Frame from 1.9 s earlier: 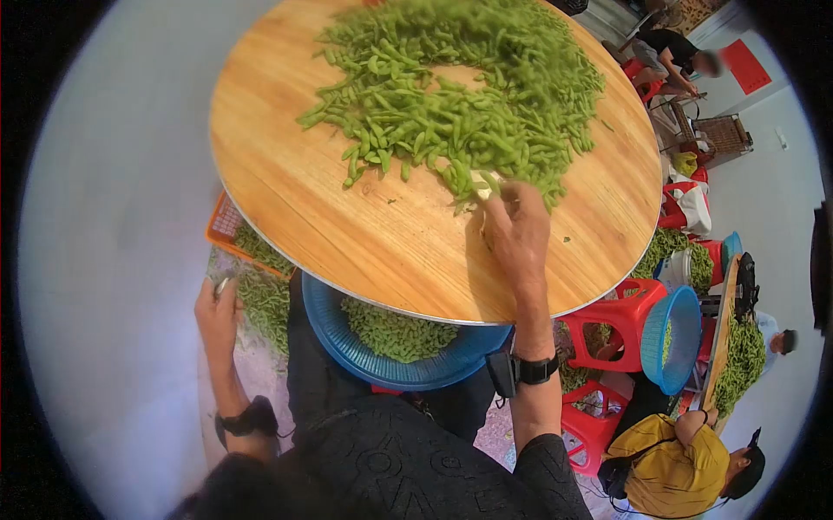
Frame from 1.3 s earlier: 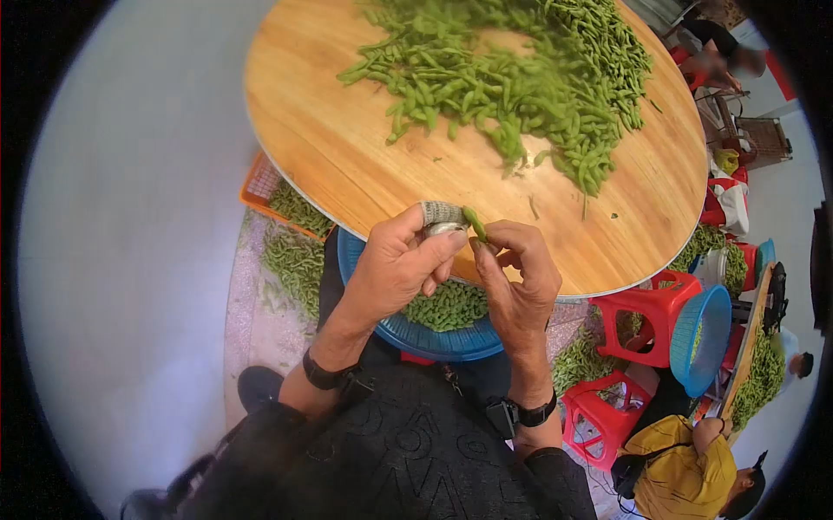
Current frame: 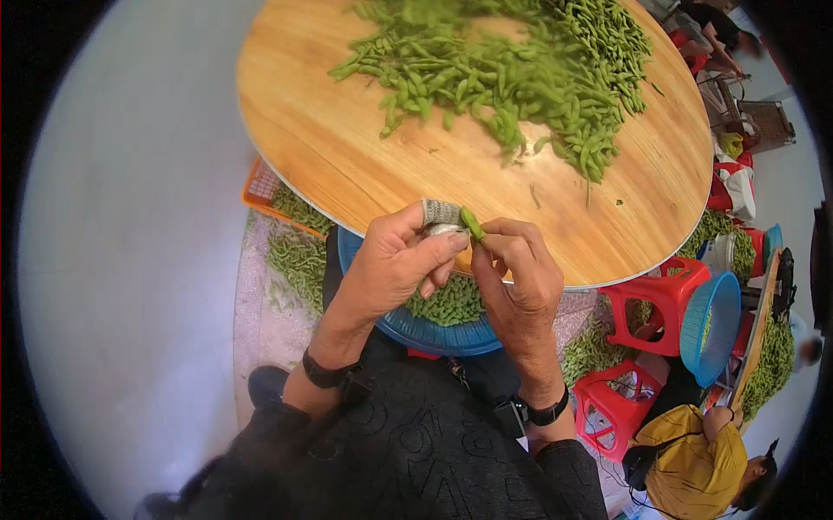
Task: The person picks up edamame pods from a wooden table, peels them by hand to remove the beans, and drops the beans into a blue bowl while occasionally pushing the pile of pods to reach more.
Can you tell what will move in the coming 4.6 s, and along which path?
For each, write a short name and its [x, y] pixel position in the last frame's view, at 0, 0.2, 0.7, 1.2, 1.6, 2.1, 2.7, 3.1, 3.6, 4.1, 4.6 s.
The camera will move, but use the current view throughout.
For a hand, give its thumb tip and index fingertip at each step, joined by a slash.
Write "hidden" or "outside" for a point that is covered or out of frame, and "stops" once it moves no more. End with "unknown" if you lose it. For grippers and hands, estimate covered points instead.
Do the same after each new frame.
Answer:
green edamame pod: [472, 224] [474, 223] [475, 228] [477, 231] [472, 235] [468, 230] [470, 233] [463, 254] [458, 248] stops
left hand: [461, 237]/[466, 232] [462, 237]/[467, 232] [460, 240]/[466, 237] [462, 240]/[467, 241] [456, 238]/[461, 242] [458, 238]/[455, 244] [453, 244]/[450, 245] [451, 256]/[449, 259] [448, 249]/[447, 253] [448, 261]/[448, 266] [443, 253]/[442, 264]
right hand: [479, 253]/[487, 245] [478, 254]/[488, 244] [480, 259]/[490, 253] [479, 262]/[490, 258] [473, 265]/[476, 232] [470, 254]/[466, 231] [481, 246]/[459, 252] [476, 253]/[452, 271] [473, 246]/[465, 247] [463, 248]/[453, 248] [463, 250]/[447, 249]

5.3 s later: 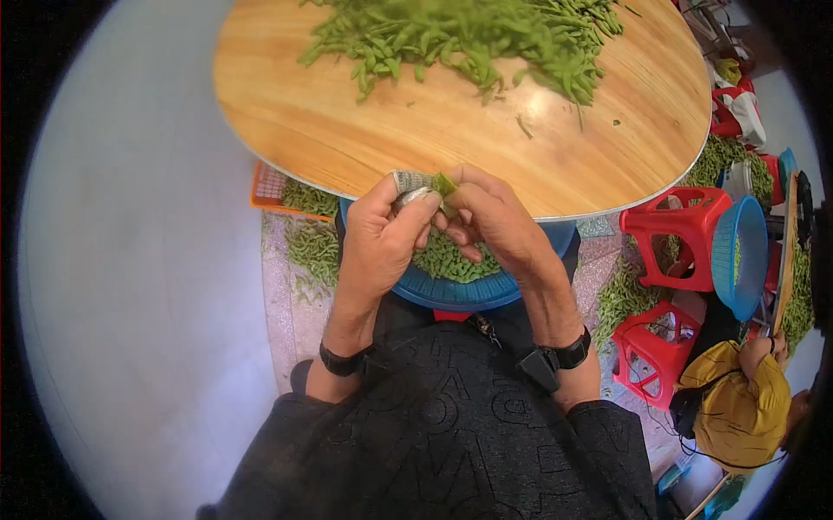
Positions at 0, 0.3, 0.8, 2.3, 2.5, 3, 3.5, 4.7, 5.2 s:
green edamame pod: hidden hidden hidden [475, 87] [438, 135] [430, 145] [429, 149] [436, 151] [438, 151]
left hand: [434, 197]/[438, 198] [412, 190]/[418, 188] [275, 231]/[279, 227] [342, 173]/[351, 163] [408, 158]/[421, 152] [417, 156]/[425, 157] [416, 159]/[422, 166] [425, 158]/[428, 166] [424, 158]/[430, 167]
right hand: [452, 199]/[443, 201] [456, 210]/[437, 208] [480, 243]/[453, 210] [484, 109]/[484, 97] [450, 156]/[455, 138] [449, 165]/[446, 147] [450, 167]/[441, 142] [453, 173]/[448, 150] [456, 171]/[444, 160]

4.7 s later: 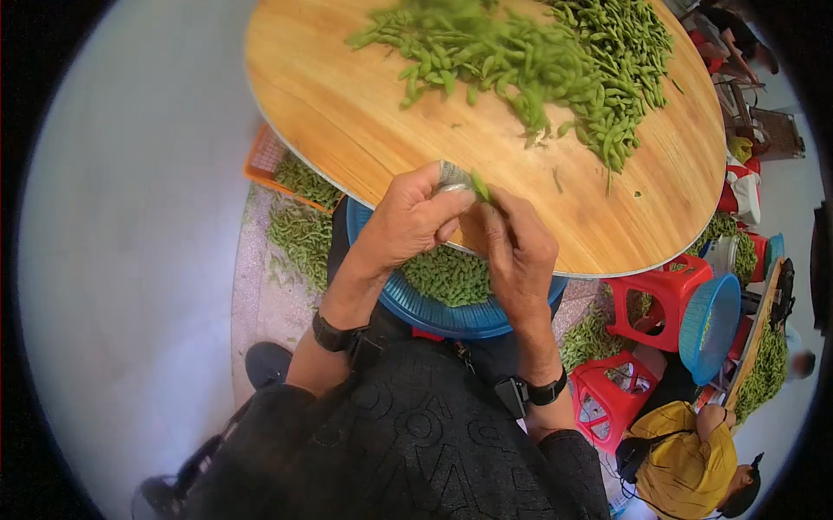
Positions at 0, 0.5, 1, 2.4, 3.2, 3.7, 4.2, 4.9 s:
green edamame pod: [480, 188] [483, 189] [487, 193] [477, 191] [480, 193] [479, 192] [486, 196] [492, 213]
left hand: [470, 194]/[470, 202] [470, 194]/[471, 204] [469, 198]/[471, 206] [467, 194]/[472, 195] [470, 198]/[473, 200] [462, 189]/[472, 196] [473, 201]/[477, 203] [482, 226]/[483, 225]
right hand: [489, 213]/[491, 190] [494, 213]/[482, 196] [508, 205]/[488, 197] [494, 209]/[489, 195] [492, 210]/[479, 204] [491, 209]/[478, 205] [500, 212]/[493, 202] [500, 223]/[495, 208]

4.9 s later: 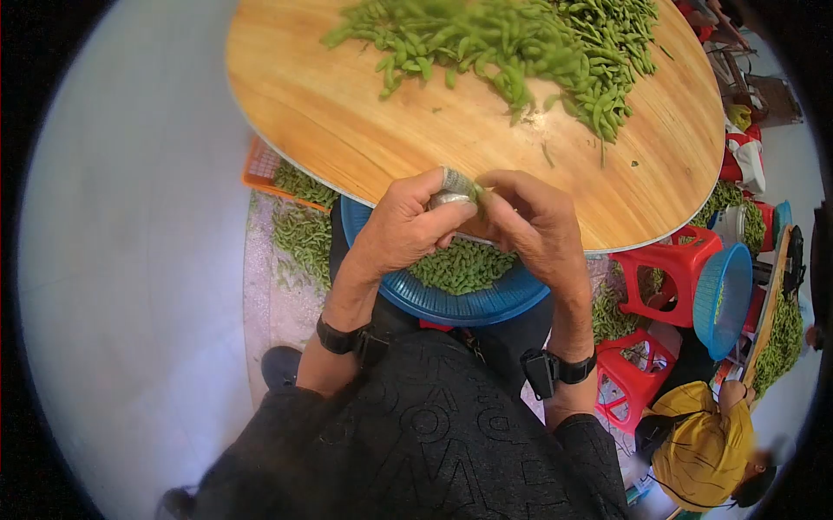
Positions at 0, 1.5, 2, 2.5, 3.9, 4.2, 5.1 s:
green edamame pod: [478, 194] [487, 200] [472, 197] [473, 185] [499, 186] [500, 187] [494, 182]
left hand: [469, 207]/[470, 207] [468, 201]/[469, 201] [462, 189]/[462, 195] [456, 185]/[465, 181] [470, 202]/[465, 193] [481, 207]/[468, 199] [464, 181]/[469, 200]
right hand: [487, 203]/[482, 188] [515, 208]/[491, 195] [485, 284]/[490, 263] [475, 202]/[471, 198] [510, 187]/[494, 197] [511, 188]/[501, 204] [504, 184]/[488, 202]

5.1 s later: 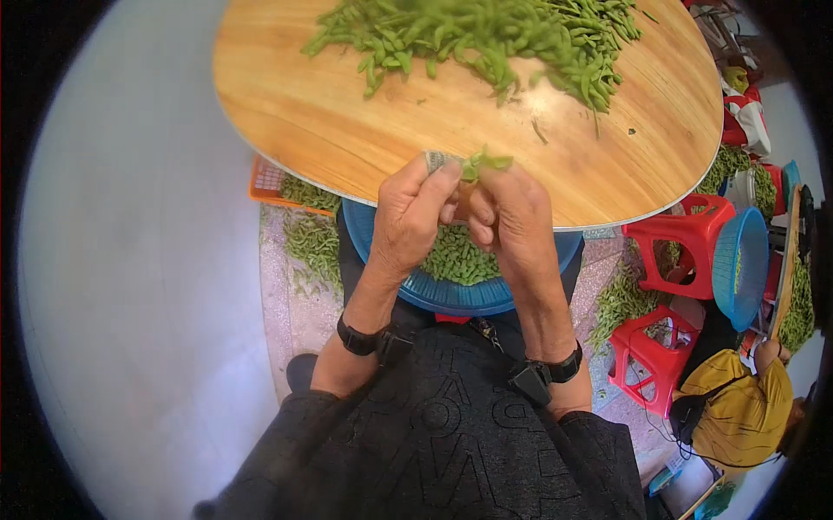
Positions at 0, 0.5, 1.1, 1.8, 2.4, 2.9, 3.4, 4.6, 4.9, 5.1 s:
green edamame pod: [482, 164] [477, 170] [472, 166] [472, 178] [466, 168] [465, 170] [465, 168] [469, 175] [462, 179] [459, 184]
left hand: [450, 167]/[459, 185] [456, 168]/[461, 189] [455, 175]/[461, 185] [456, 182]/[452, 197] [453, 180]/[460, 194] [457, 181]/[464, 187] [453, 182]/[456, 180] [449, 183]/[448, 188] [446, 188]/[442, 188] [443, 193]/[436, 196]
right hand: [491, 165]/[478, 185] [489, 179]/[501, 162] [475, 184]/[485, 159] [482, 202]/[477, 168] [478, 193]/[478, 173] [480, 190]/[478, 169] [475, 190]/[477, 165] [471, 195]/[469, 170] [472, 194]/[465, 163] [470, 199]/[459, 171]

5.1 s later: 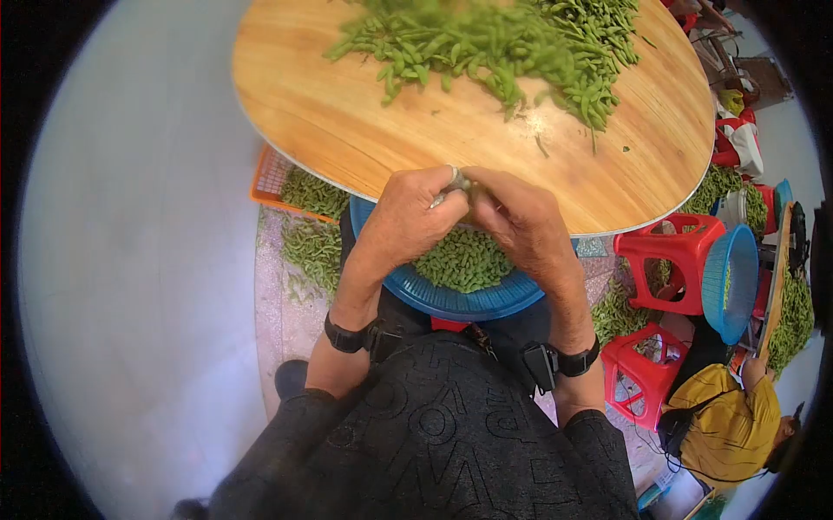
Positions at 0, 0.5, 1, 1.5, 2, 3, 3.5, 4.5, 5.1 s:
green edamame pod: [470, 187] [477, 238] [448, 230] [435, 225] [348, 260] hidden hidden hidden hidden
left hand: [455, 194]/[448, 197] [459, 240]/[450, 239] [421, 253]/[417, 253] [272, 211]/[273, 217] [250, 241]/[276, 250] [401, 222]/[402, 229] [445, 101]/[447, 102] [471, 125]/[473, 137] [475, 128]/[480, 136]
right hand: [480, 201]/[472, 175] [489, 241]/[477, 223] [492, 276]/[491, 254] [451, 237]/[443, 216] [372, 269]/[362, 250] [419, 231]/[413, 214] [538, 69]/[535, 50] [494, 139]/[493, 116] [498, 142]/[497, 118]

